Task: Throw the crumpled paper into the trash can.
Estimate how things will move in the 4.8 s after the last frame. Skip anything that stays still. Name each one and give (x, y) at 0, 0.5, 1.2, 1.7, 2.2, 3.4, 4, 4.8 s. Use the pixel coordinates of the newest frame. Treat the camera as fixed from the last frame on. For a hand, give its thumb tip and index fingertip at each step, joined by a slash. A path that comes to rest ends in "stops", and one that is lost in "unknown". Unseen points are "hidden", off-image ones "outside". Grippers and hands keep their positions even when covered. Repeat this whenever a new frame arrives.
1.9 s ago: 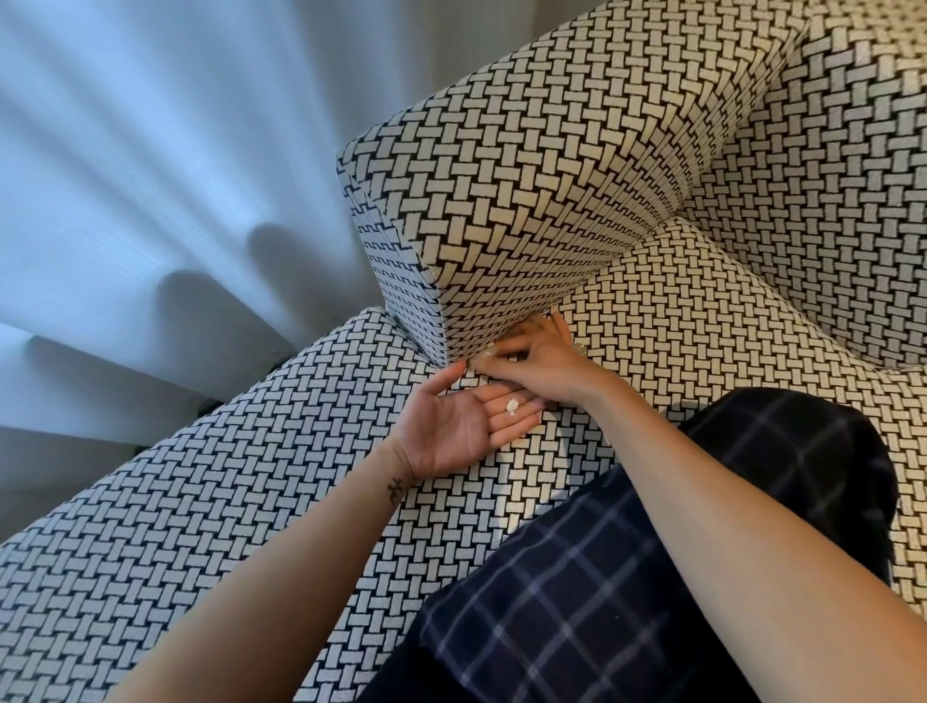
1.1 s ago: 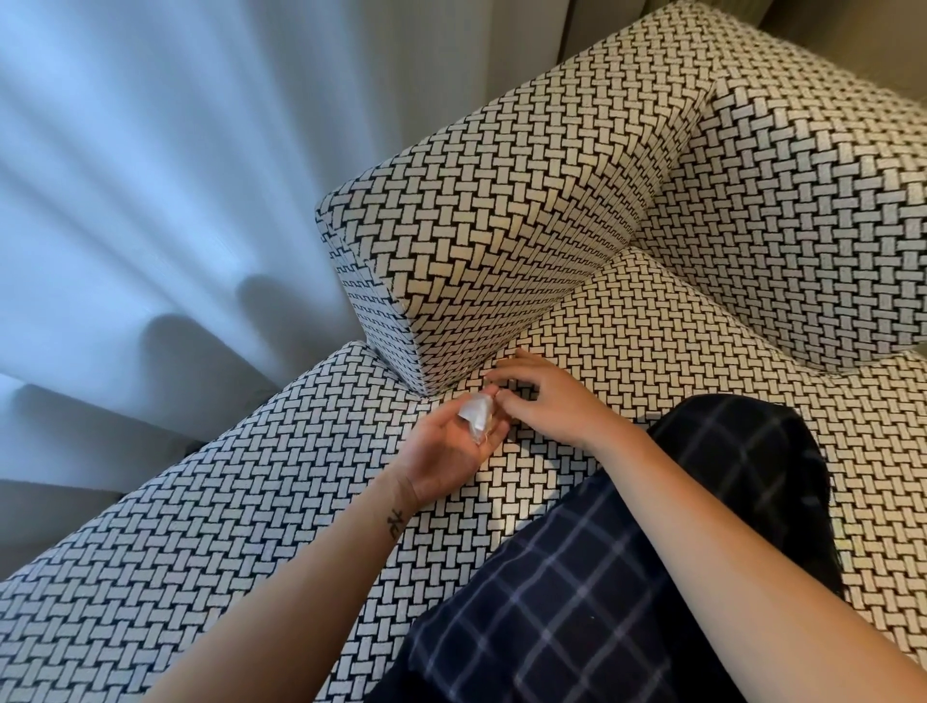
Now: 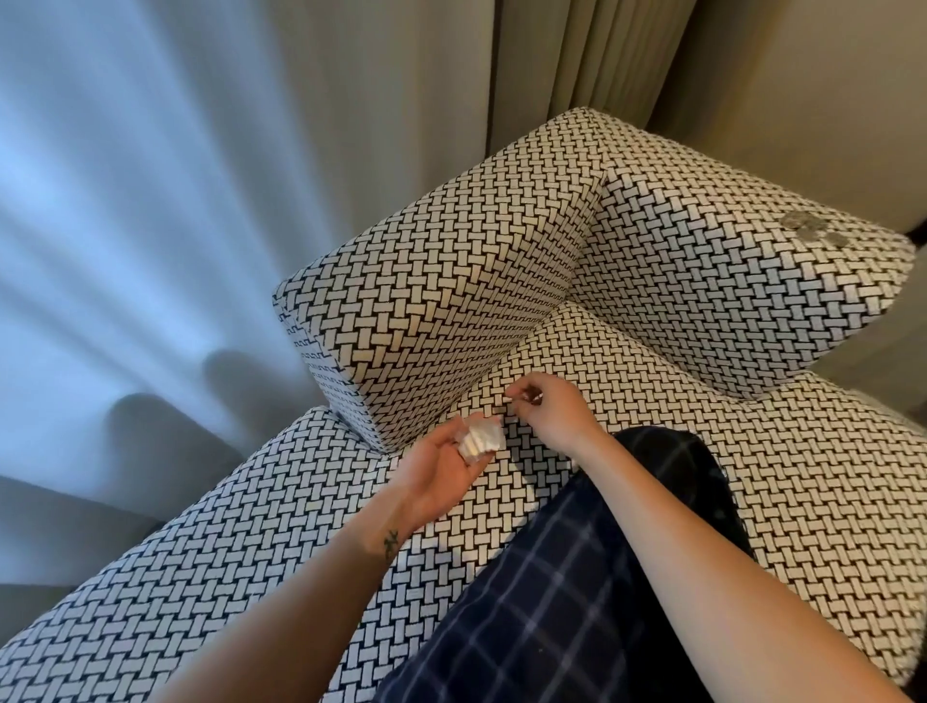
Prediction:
wad of crumpled white paper and clear wrapper: (481, 438) (608, 363) (782, 275) (783, 270) (788, 271) (452, 458) (392, 482) (392, 481)
small silver coin: (507, 400) (636, 336) (826, 225) (826, 227) hidden hidden hidden hidden
left hand: (469, 423)/(486, 423) (593, 339)/(616, 355) (775, 254)/(785, 269) (767, 238)/(791, 263) (771, 243)/(796, 264) (446, 480)/(460, 447) (379, 485)/(400, 474) (364, 465)/(405, 469)
right hand: (516, 401)/(506, 395) (635, 337)/(625, 327) (831, 229)/(821, 221) (831, 223)/(821, 215) (824, 230)/(818, 218) (459, 422)/(442, 423) (406, 453)/(403, 436) (381, 449)/(408, 418)

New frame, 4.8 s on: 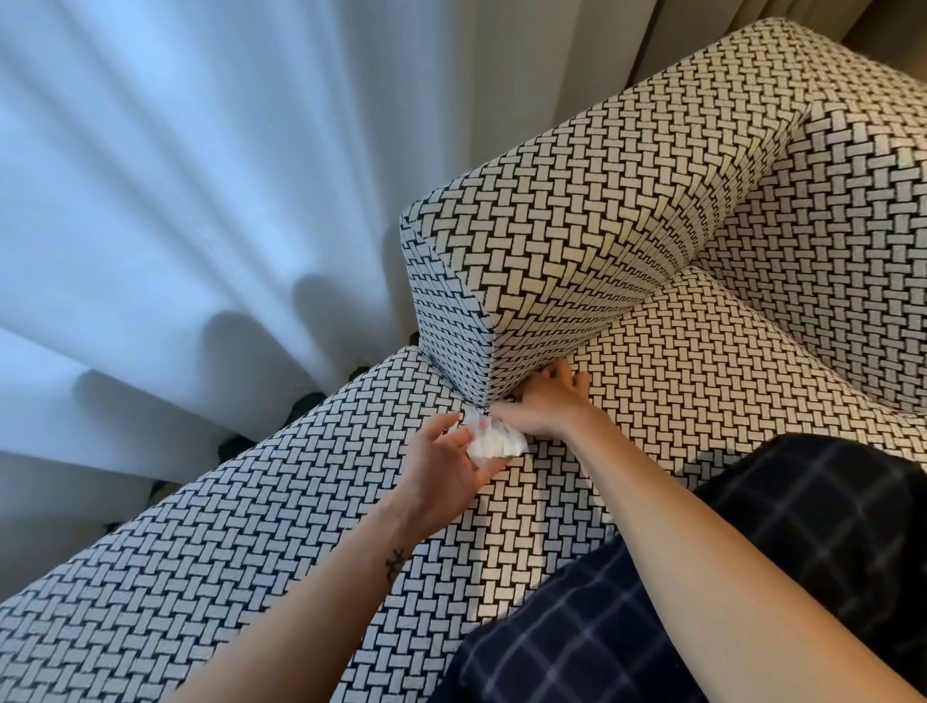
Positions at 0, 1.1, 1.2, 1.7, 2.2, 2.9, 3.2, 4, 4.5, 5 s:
wad of crumpled white paper and clear wrapper: (494, 439) (492, 456) (489, 455) (482, 451) (481, 445) (451, 433) (436, 417) (420, 394) (412, 396) (409, 393)
twisted white paper scrap: hidden hidden hidden (500, 406) (495, 415) (454, 402) (433, 389) (421, 366) (415, 362) (402, 358)
left hand: (467, 419)/(506, 428) (471, 429)/(504, 441) (474, 435)/(502, 438) (476, 452)/(492, 434) (473, 443)/(484, 426) (449, 406)/(472, 405) (441, 410)/(451, 399) (412, 375)/(437, 368) (411, 372)/(436, 367) (410, 364)/(427, 355)
right hand: (482, 403)/(505, 373) (482, 406)/(495, 407) (489, 402)/(496, 408) (497, 404)/(494, 403) (510, 416)/(501, 403) (463, 419)/(468, 397) (446, 411)/(452, 384) (429, 394)/(439, 355) (419, 384)/(424, 369) (416, 387)/(411, 356)

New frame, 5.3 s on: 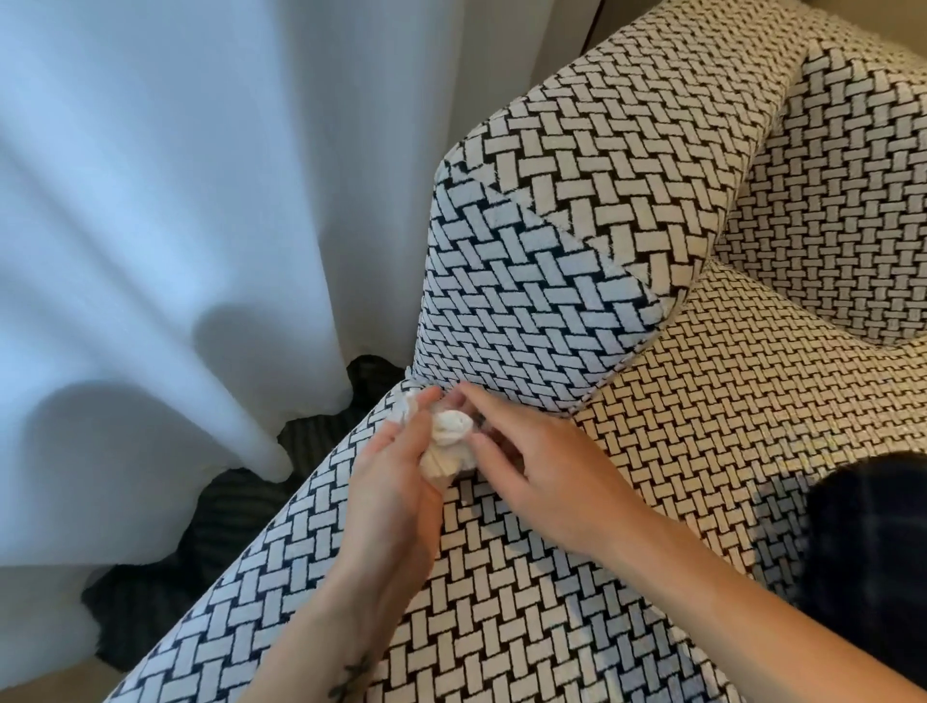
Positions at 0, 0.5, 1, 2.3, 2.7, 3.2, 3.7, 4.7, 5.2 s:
wad of crumpled white paper and clear wrapper: (443, 445) (451, 445) (454, 446) (431, 428) (425, 428) (420, 424) stops
left hand: (430, 410)/(444, 391) (447, 419)/(442, 391) (450, 417)/(447, 390) (419, 412)/(427, 380) (413, 411)/(414, 380) (406, 408)/(408, 377) (399, 405)/(401, 375) stops
right hand: (467, 432)/(451, 375) (523, 460)/(520, 453) (497, 460)/(504, 472) (495, 466)/(486, 427) (463, 450)/(484, 497) (483, 470)/(486, 423) (471, 455)/(470, 480) (470, 447)/(460, 449) (455, 423)/(439, 444)

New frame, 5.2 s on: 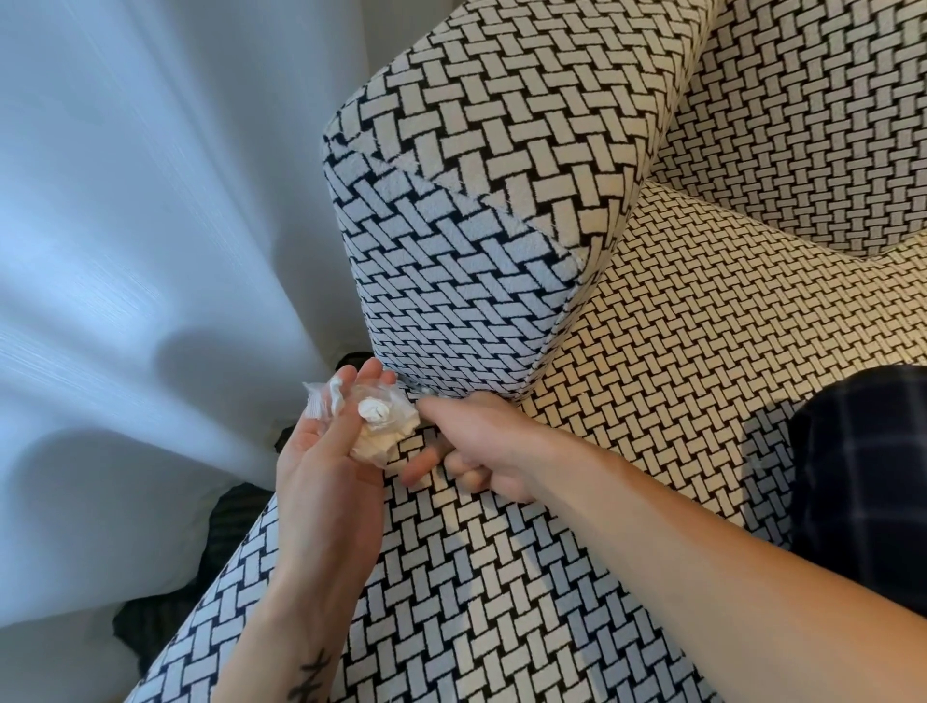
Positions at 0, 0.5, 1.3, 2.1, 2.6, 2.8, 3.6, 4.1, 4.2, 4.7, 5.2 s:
wad of crumpled white paper and clear wrapper: (377, 419) (374, 420) (369, 418) (374, 418) (388, 426) (359, 407) (365, 416) (362, 414) (358, 413) (356, 413) (349, 413)
twisted white paper scrap: hidden hidden hidden (462, 400) (448, 408) (391, 433) hidden hidden hidden hidden hidden
left hand: (358, 400)/(354, 367) (357, 404)/(354, 369) (360, 402)/(349, 370) (359, 402)/(351, 371) (380, 402)/(388, 373) (379, 415)/(399, 373) (349, 417)/(344, 374) (347, 416)/(341, 373) (343, 415)/(336, 372) (342, 415)/(333, 373) (336, 415)/(328, 372)
right hand: (420, 409)/(409, 433) (420, 396)/(407, 418) (415, 385)/(412, 418) (427, 392)/(431, 418) (423, 395)/(404, 369) (371, 429)/(362, 372) (429, 421)/(441, 369) (410, 409)/(401, 424) (405, 409)/(392, 421) (407, 403)/(401, 412) (399, 381)/(392, 404)

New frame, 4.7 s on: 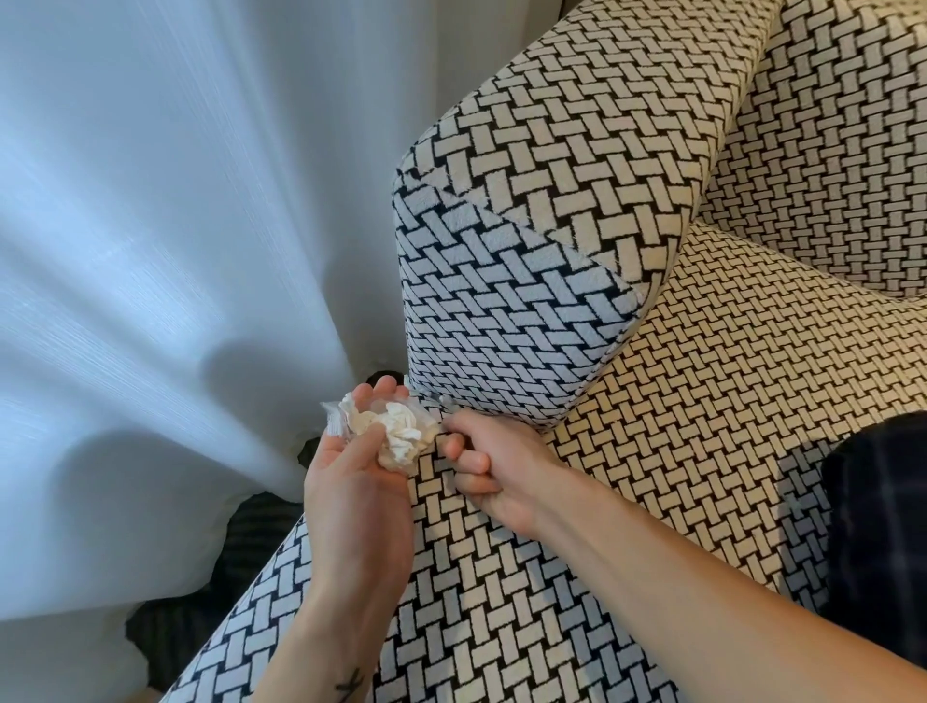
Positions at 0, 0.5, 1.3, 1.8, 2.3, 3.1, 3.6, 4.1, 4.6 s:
wad of crumpled white paper and clear wrapper: (394, 429) (387, 429) (384, 426) (386, 427) (396, 428) (382, 423) (370, 429) (354, 423) (355, 426)
twisted white paper scrap: hidden hidden hidden hidden (454, 403) (399, 430) hidden hidden hidden
left hand: (381, 431)/(373, 388) (375, 431)/(369, 388) (376, 428)/(370, 385) (376, 429)/(369, 388) (383, 429)/(382, 388) (370, 422)/(376, 386) (350, 425)/(344, 387) (336, 424)/(333, 385) (338, 423)/(332, 384)
right hand: (441, 422)/(437, 431) (434, 400)/(426, 422) (437, 405)/(433, 427) (450, 415)/(441, 429) (450, 409)/(428, 406) (387, 433)/(392, 371) (432, 431)/(431, 420) (408, 404)/(397, 423) (424, 406)/(401, 439)

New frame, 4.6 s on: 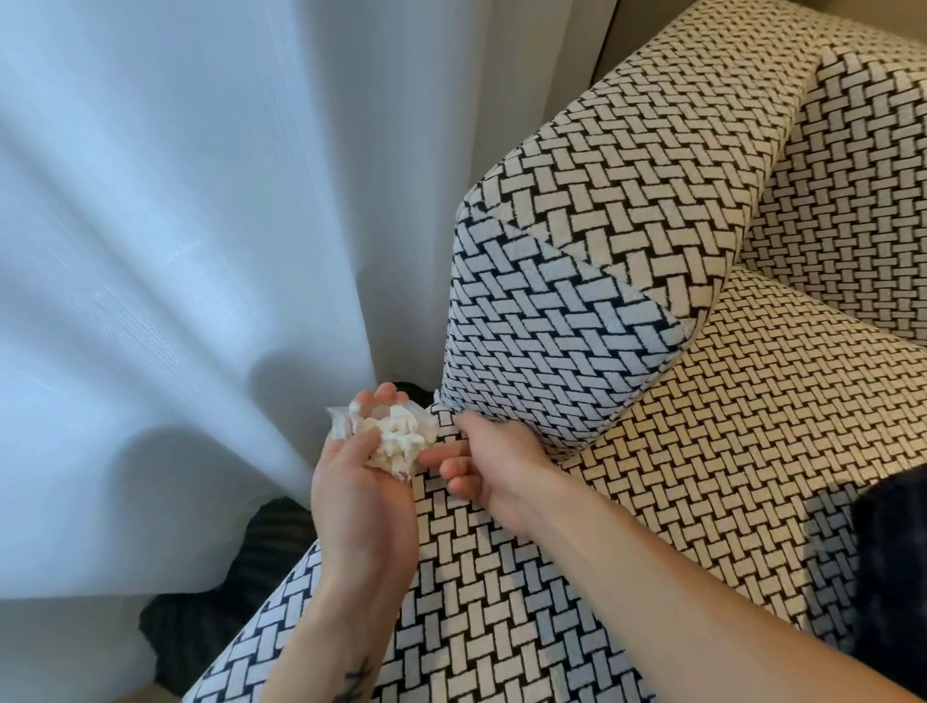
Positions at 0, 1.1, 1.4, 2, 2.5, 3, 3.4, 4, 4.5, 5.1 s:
wad of crumpled white paper and clear wrapper: (392, 435) (392, 434) (394, 435) (396, 434) (408, 439) (409, 440) (407, 432) (392, 432) (392, 432) (457, 430)
twisted white paper scrap: hidden hidden hidden hidden (477, 415) (446, 435) (430, 434) hidden hidden hidden
left hand: (377, 431)/(373, 394) (374, 430)/(371, 394) (373, 432)/(370, 395) (376, 433)/(372, 395) (387, 433)/(390, 395) (396, 427)/(406, 392) (409, 424)/(420, 392) (386, 421)/(387, 388) (383, 423)/(384, 391) (459, 418)/(469, 390)
right hand: (456, 421)/(433, 451) (464, 413)/(449, 441) (453, 407)/(440, 439) (467, 415)/(450, 441) (487, 418)/(467, 458) (443, 449)/(434, 406) (419, 449)/(418, 389) (453, 437)/(461, 401) (433, 427)/(441, 392) (485, 440)/(469, 397)

